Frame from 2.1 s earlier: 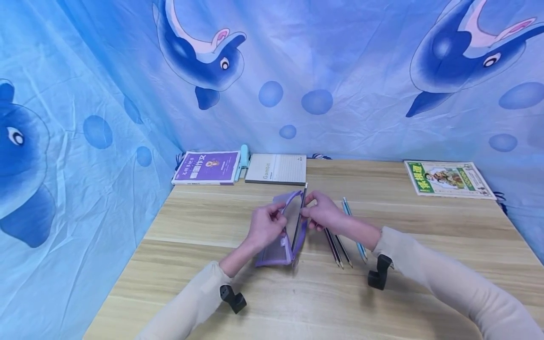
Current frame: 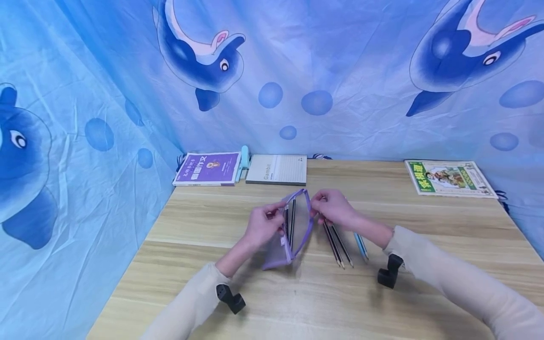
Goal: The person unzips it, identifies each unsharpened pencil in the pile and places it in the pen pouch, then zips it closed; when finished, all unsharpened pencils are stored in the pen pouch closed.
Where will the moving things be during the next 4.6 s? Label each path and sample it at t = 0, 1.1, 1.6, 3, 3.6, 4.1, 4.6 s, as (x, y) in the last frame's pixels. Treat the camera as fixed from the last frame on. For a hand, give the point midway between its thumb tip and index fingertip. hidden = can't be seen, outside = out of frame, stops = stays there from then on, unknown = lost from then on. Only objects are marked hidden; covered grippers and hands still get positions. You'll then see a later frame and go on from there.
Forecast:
purple mesh pen pouch: (286, 233) (274, 230) (272, 216) (271, 218) (274, 216) (270, 218) (265, 218)
left hand: (279, 212) (266, 216) (223, 219) (236, 230) (235, 221) (231, 220) (220, 219)
right hand: (308, 206) (299, 205) (300, 195) (215, 223) (231, 222) (255, 211) (296, 197)

